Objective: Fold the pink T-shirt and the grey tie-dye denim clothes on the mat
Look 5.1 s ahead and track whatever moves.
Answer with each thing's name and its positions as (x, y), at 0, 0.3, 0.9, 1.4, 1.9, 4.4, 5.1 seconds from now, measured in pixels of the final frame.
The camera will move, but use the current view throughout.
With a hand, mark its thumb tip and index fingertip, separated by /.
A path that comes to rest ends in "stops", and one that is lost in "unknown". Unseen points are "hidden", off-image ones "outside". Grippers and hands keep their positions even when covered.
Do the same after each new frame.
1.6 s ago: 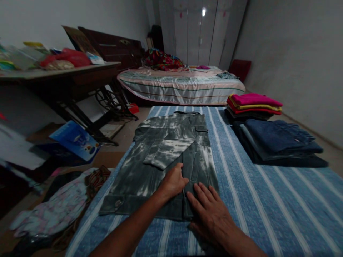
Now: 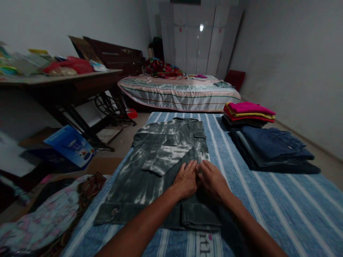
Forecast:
left hand: (201, 182)/(199, 167) (203, 183)/(200, 166) (186, 171)/(184, 165) (183, 169)/(181, 169) (182, 172)/(181, 172) unknown
right hand: (202, 176)/(198, 167) (203, 172)/(202, 164) (204, 174)/(200, 168) (197, 177)/(198, 174) (182, 196)/(187, 188) (187, 175)/(187, 179) (193, 186)/(190, 189)

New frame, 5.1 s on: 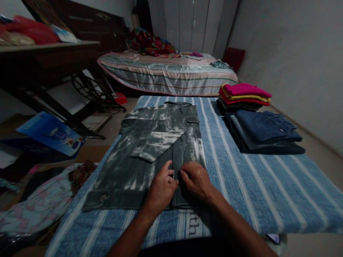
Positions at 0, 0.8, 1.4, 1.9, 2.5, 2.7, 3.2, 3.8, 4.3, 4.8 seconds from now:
left hand: (178, 181)/(172, 162) (203, 150)/(205, 144) (203, 153)/(198, 142) (191, 161)/(189, 150) (144, 144)/(139, 139) (144, 145)/(140, 141) (167, 156)/(168, 152) (174, 185)/(175, 187) (180, 167)/(179, 156) (175, 157)/(174, 150)
right hand: (182, 171)/(180, 174) (176, 184)/(173, 170) (177, 184)/(174, 173) (171, 191)/(170, 179) (172, 192)/(170, 181) (172, 192)/(170, 182) (173, 192)/(171, 183) (186, 193)/(180, 191) (184, 183)/(179, 179) (179, 172)/(174, 166)

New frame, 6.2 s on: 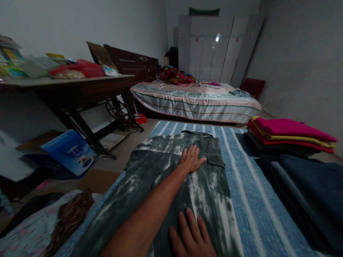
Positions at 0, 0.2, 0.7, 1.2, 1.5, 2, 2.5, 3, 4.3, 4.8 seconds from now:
grey tie-dye denim jacket: (174, 189) (174, 189) (174, 189) (174, 189) (174, 189) (174, 189) (174, 189) (174, 189) (174, 189) (179, 202)
left hand: (206, 158)/(198, 148) (206, 155)/(199, 147) (207, 155)/(199, 148) (215, 178)/(205, 163) (208, 183)/(198, 169) (208, 187)/(202, 172) (204, 184)/(196, 169) (191, 181)/(183, 168) (173, 211)/(167, 190) (89, 255)/(94, 237)

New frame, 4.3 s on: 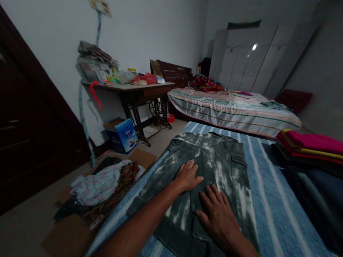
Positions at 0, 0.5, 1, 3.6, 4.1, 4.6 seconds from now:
left hand: (201, 178)/(197, 166) (156, 181)/(156, 176) (151, 179)/(151, 176) (193, 166)/(195, 163) stops
right hand: (197, 211)/(200, 193) (199, 213)/(201, 197) (161, 160)/(164, 158) (174, 149)/(172, 148) (183, 134)/(183, 134) unknown

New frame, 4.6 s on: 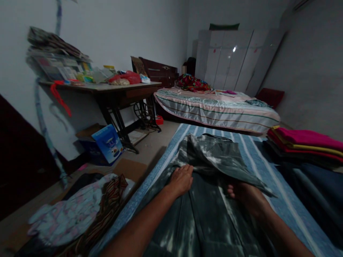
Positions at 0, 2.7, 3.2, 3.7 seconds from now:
grey tie-dye denim jacket: (206, 189) (230, 203) (232, 208) (223, 202)
left hand: (191, 178)/(194, 169) (213, 233)/(212, 233) (217, 242)/(214, 251) (212, 247)/(215, 236)

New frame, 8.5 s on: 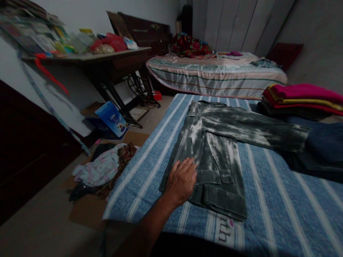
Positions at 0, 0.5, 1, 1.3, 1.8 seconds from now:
left hand: (194, 173)/(198, 166) (195, 174)/(199, 167) (193, 174)/(197, 169) (171, 174)/(176, 167) (166, 171)/(169, 168)

